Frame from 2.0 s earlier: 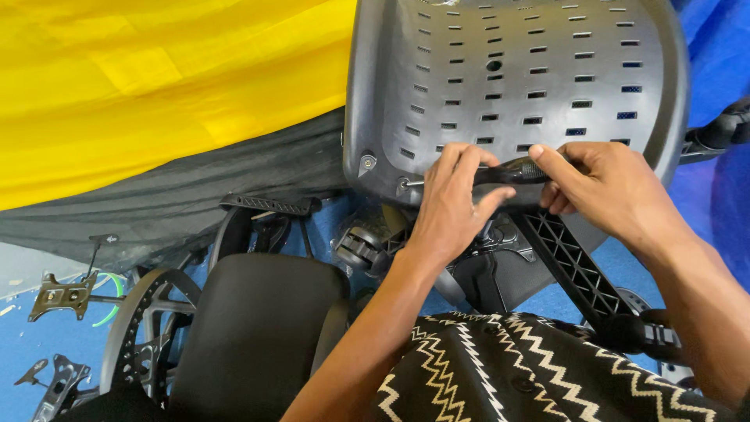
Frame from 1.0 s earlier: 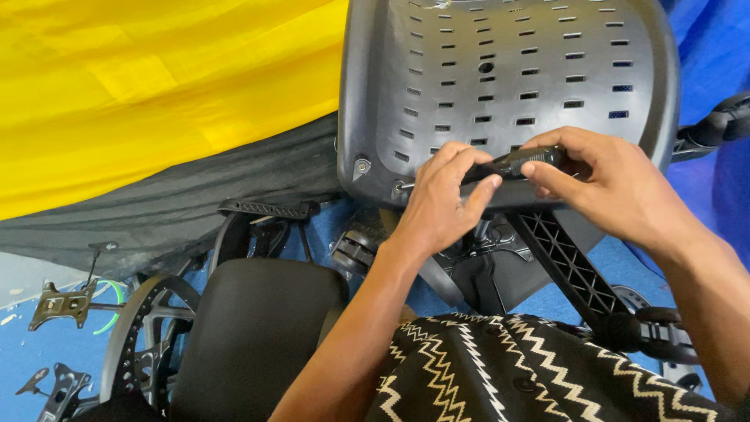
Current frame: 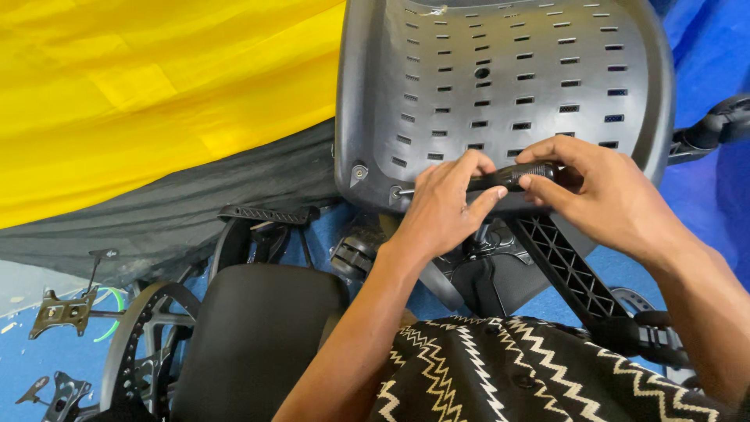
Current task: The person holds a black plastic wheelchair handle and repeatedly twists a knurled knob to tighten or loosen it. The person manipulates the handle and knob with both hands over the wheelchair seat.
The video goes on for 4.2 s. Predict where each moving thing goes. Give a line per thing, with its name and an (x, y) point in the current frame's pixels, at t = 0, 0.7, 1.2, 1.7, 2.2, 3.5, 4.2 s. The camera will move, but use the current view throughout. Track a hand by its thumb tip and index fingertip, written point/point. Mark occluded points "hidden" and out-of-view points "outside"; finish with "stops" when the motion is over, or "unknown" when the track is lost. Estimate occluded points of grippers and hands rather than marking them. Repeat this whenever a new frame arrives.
black-handled screwdriver: (490, 181) (497, 172) (491, 172) (509, 178) (534, 159) (385, 99) (360, 84)
left hand: (506, 194)/(491, 169) (497, 190)/(488, 155) (497, 192)/(492, 159) (482, 191)/(476, 157) (331, 149)/(312, 132) (362, 179)/(354, 155) (367, 126)/(363, 103)
right hand: (528, 184)/(525, 162) (521, 159)/(540, 190) (531, 162)/(533, 171) (532, 187)/(530, 173) (565, 163)/(562, 144) (360, 61)/(403, 45) (361, 79)/outside

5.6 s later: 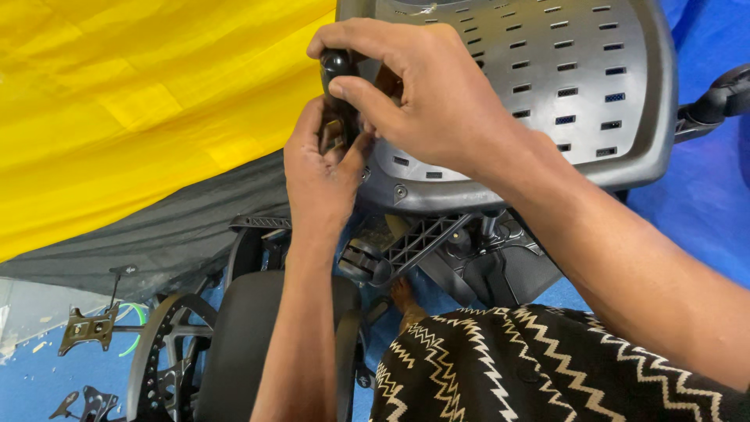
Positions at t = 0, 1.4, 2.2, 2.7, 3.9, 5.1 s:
black-handled screwdriver: (343, 108) (366, 115) (362, 111) (364, 96) (377, 107) (374, 106)
left hand: (371, 133)/(354, 101) (380, 141)/(360, 118) (374, 140)/(355, 121) (373, 129)/(361, 101) (378, 135)/(376, 114) (383, 130)/(372, 106)
right hand: (335, 82)/(316, 40) (348, 108)/(380, 64) (368, 102)/(329, 40) (362, 103)/(349, 37) (388, 96)/(355, 47) (381, 93)/(373, 52)

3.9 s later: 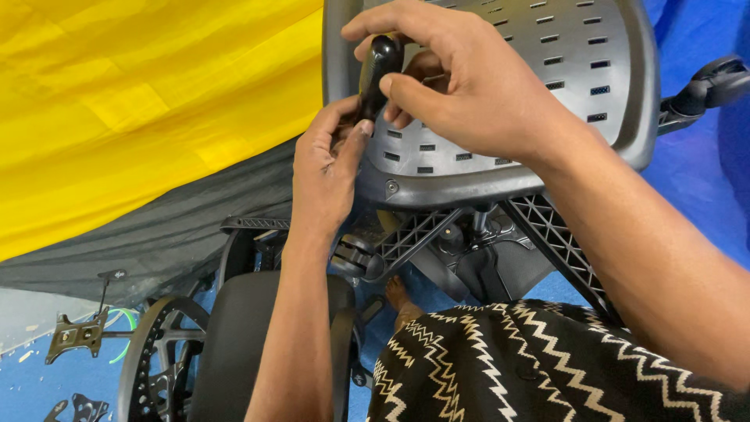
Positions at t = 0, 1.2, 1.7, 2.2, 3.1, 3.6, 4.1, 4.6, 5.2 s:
black-handled screwdriver: (370, 100) (367, 99) (366, 99) (369, 100) (359, 133) (377, 137) (365, 127) (380, 143) (363, 136)
left hand: (370, 129)/(367, 108) (375, 124)/(364, 100) (368, 131)/(370, 111) (362, 142)/(361, 114) (381, 172)/(372, 143) (380, 182)/(378, 147) (361, 163)/(360, 129) (375, 175)/(361, 144) (368, 171)/(361, 131)
right hand: (384, 86)/(350, 36) (376, 84)/(366, 43) (376, 96)/(351, 35) (369, 115)/(352, 51) (341, 151)/(359, 99) (354, 154)/(382, 116) (350, 150)/(340, 112) (373, 147)/(421, 123) (333, 146)/(350, 87)

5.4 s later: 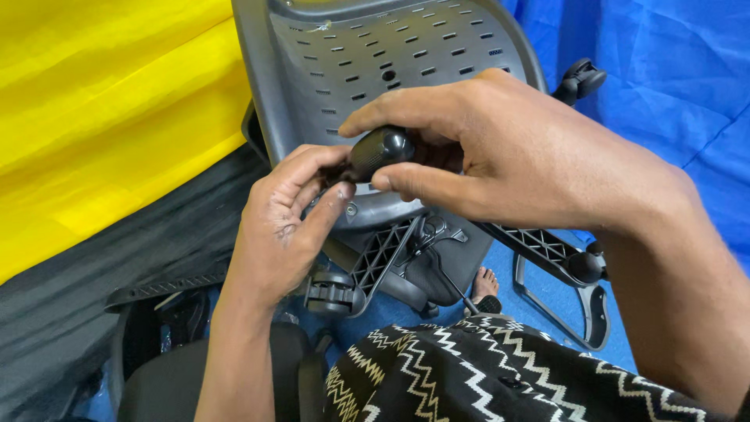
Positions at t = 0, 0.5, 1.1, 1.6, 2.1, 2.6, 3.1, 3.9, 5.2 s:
black-handled screwdriver: (366, 158) (369, 151) (384, 144) (382, 154) (386, 150) (391, 153) (390, 159) (385, 135) (361, 125)
left hand: (350, 191)/(356, 158) (371, 184)/(365, 139) (380, 189)/(368, 146) (376, 188)/(375, 149) (371, 187)/(370, 158) (384, 187)/(376, 150) (392, 191)/(382, 150) (385, 164)/(378, 115) (385, 165)/(346, 100)
right hand: (384, 186)/(353, 125) (385, 186)/(364, 126) (385, 161)/(373, 121) (390, 179)/(362, 125) (413, 172)/(385, 120) (397, 190)/(387, 106) (414, 154)/(463, 141) (401, 137)/(392, 96) (370, 112)/(406, 72)

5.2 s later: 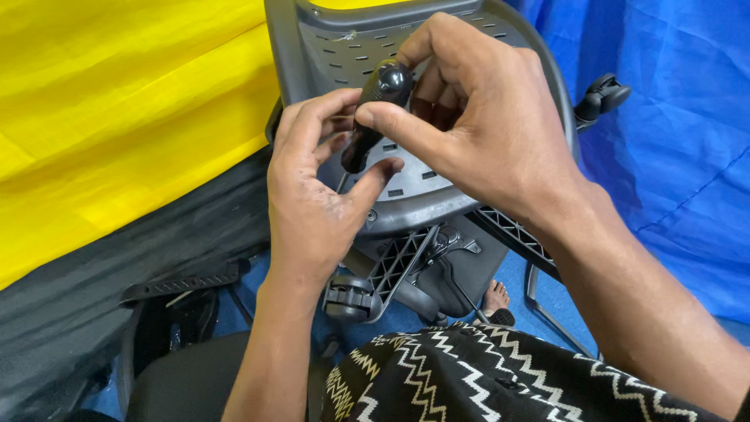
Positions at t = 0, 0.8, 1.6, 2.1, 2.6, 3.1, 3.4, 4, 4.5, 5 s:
black-handled screwdriver: (368, 125) (362, 131) (381, 142) (381, 146) (390, 150) (390, 150) (384, 142) (392, 140) (387, 147) (386, 161)
left hand: (390, 165)/(354, 102) (365, 167)/(344, 120) (389, 181)/(374, 139) (379, 182)/(375, 137) (383, 187)/(384, 153) (381, 185)/(375, 145) (377, 181)/(382, 142) (380, 185)/(379, 143) (370, 186)/(378, 151) (394, 191)/(386, 163)
right hand: (376, 112)/(411, 76) (366, 163)/(362, 65) (397, 151)/(398, 110) (406, 164)/(385, 108) (391, 151)/(411, 111) (386, 154)/(425, 128) (404, 158)/(392, 113) (403, 155)/(404, 113) (396, 174)/(401, 99) (378, 187)/(392, 121)

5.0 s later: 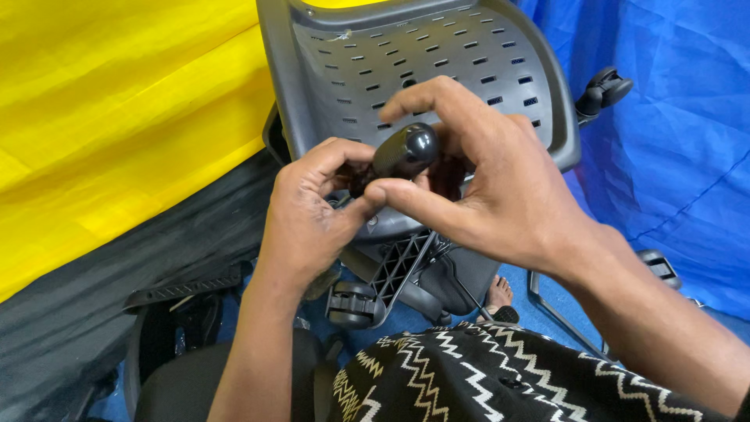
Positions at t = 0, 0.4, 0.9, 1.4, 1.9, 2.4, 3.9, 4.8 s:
black-handled screwdriver: (388, 162) (386, 157) (384, 144) (388, 136) (385, 125) (378, 119) (393, 139) (396, 121)
left hand: (397, 192)/(388, 163) (386, 192)/(365, 135) (390, 188)/(375, 128) (385, 175)/(380, 133) (380, 165)/(371, 128) (372, 167)/(365, 128) (405, 185)/(391, 119) (381, 154)/(373, 129)
right hand: (380, 190)/(394, 121) (381, 173)/(405, 138) (385, 162)/(397, 115) (407, 163)/(400, 108) (397, 153)/(391, 93) (376, 153)/(387, 76) (389, 143)/(417, 111) (406, 140)/(400, 56)

